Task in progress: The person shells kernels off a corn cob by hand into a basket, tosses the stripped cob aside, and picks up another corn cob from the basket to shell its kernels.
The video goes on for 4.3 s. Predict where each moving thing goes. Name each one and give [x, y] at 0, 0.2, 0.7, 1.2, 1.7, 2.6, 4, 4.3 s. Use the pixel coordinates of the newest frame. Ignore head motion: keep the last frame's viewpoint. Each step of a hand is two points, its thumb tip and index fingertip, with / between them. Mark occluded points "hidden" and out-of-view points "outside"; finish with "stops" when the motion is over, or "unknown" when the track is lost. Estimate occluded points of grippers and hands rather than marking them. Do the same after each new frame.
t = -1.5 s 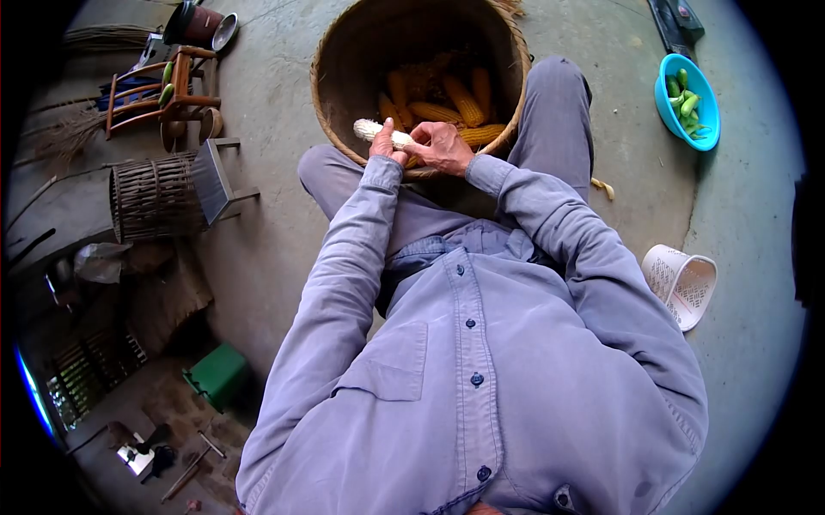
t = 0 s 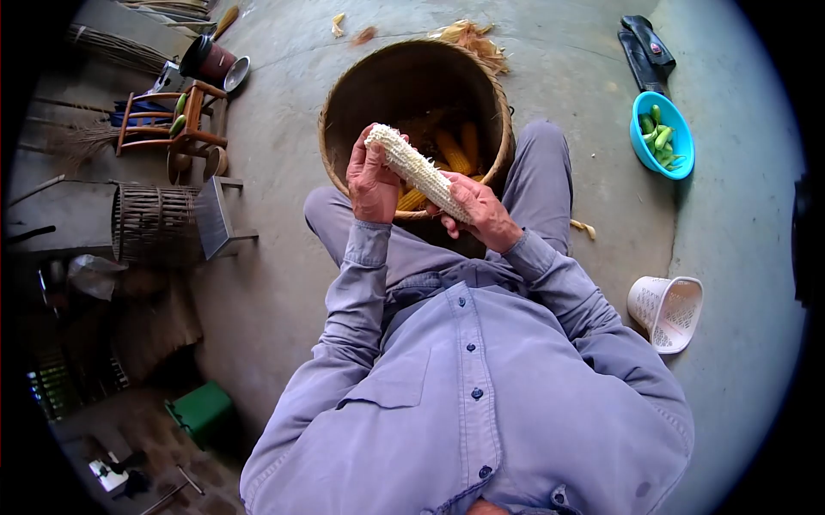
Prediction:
mostly shelled white corn cob: [419, 173] [441, 162] [595, 209] [562, 42] hidden hidden hidden hidden
full yellow corn cob: [412, 200] [412, 200] [412, 200] [412, 200] [412, 200] [416, 163] [391, 149] [391, 168]
left hand: [373, 146]/[377, 126] [394, 137]/[398, 120] [429, 187]/[425, 184] [421, 177]/[419, 173] [419, 177]/[414, 173] [427, 174]/[425, 173] [377, 148]/[400, 150] [377, 160]/[395, 162]
right hand: [454, 182]/[435, 183] [458, 189]/[451, 178] [592, 212]/[587, 223] [578, 305]/[577, 311] outside [489, 82]/[495, 85] [431, 154]/[422, 144] [431, 155]/[421, 152]

